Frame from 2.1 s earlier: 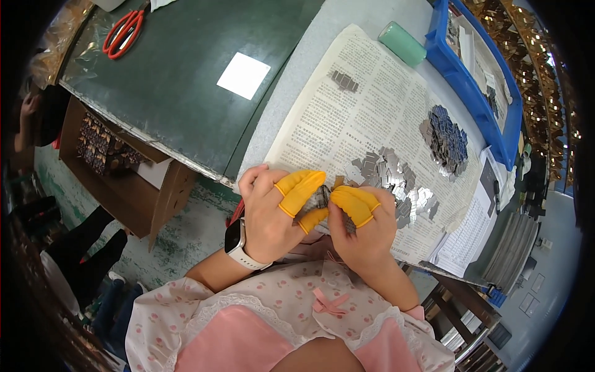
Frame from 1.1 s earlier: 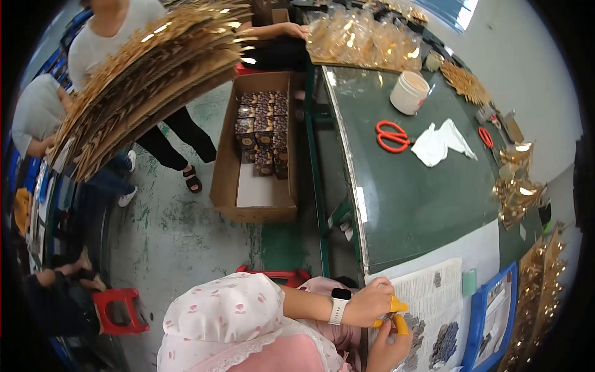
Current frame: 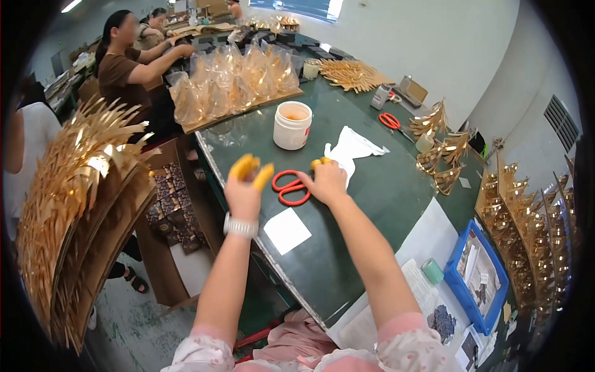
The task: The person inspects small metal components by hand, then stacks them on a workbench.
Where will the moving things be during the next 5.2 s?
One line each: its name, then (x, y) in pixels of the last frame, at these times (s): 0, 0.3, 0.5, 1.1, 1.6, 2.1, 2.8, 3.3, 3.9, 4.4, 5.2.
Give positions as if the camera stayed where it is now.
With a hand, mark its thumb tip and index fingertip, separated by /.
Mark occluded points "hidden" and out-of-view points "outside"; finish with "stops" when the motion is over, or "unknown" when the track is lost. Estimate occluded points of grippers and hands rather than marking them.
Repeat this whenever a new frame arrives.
red-handled scissors: (296, 189) (335, 186) (339, 176) (348, 153) (350, 160) (487, 198) (516, 326) (485, 368) stops
white plastic jar with red label: (292, 126) (300, 133) (299, 130) (324, 138) (340, 159) (443, 222) (443, 243) (443, 236) stops
crumpled white cloth: (342, 166) (373, 179) (377, 180) (386, 160) (377, 176) (480, 218) (498, 335) outside outside stops
triangular white cloth: (358, 145) (358, 145) (358, 145) (365, 142) (365, 160) (496, 201) (486, 349) (487, 350) (488, 345) stops
stack of small metal plates: hidden hidden hidden (333, 111) (352, 132) (468, 204) (462, 231) (460, 281) (388, 342) (380, 341) (375, 342)
left hand: (265, 164)/(247, 153) (306, 106)/(295, 99) (314, 107)/(305, 96) (335, 114)/(328, 92) (352, 135)/(350, 111) (466, 206)/(473, 188) (462, 230)/(472, 218) (458, 283)/(470, 266) (387, 346)/(389, 331) (380, 343)/(382, 329) (373, 345)/(377, 329)
right hand: (295, 172)/(311, 163) (346, 180)/(357, 180) (348, 173)/(359, 175) (362, 146)/(371, 152) (357, 173)/(365, 173) (486, 219)/(490, 223) (506, 335)/(506, 341) (477, 370)/outside (450, 318)/(456, 309) (394, 294)/(404, 281) (400, 312)/(412, 296)

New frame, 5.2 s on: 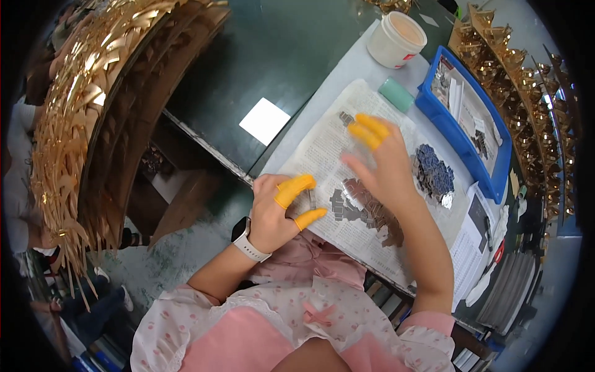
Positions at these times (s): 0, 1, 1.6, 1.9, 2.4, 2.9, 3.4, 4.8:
left hand: (314, 206)/(305, 176) (320, 218)/(314, 185) (319, 215)/(311, 186) (318, 215)/(310, 184) (319, 216)/(312, 185) stops
right hand: (342, 146)/(354, 117) (337, 218)/(347, 205) (329, 211)/(333, 203) (326, 209)/(330, 200) (340, 212)/(345, 191) (337, 212)/(339, 192) (337, 210)/(332, 184) (345, 201)/(357, 174)

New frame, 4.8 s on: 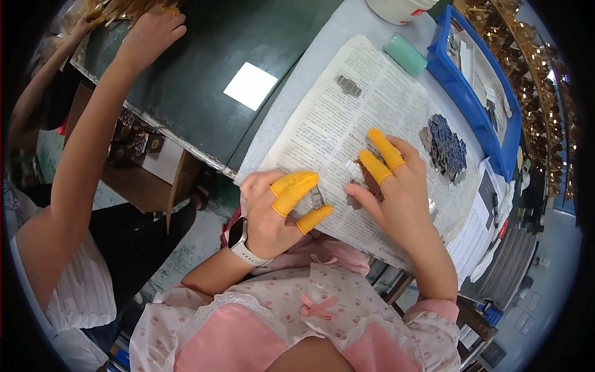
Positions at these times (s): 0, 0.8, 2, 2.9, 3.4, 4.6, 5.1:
small metal plate: hidden hidden (361, 193) (330, 171) hidden hidden hidden
right hand: (347, 185)/(361, 154) (342, 191)/(315, 165) (360, 204)/(364, 191) (337, 170)/(336, 167) (343, 205)/(343, 199) (355, 173)/(367, 151) (359, 176)/(374, 156)

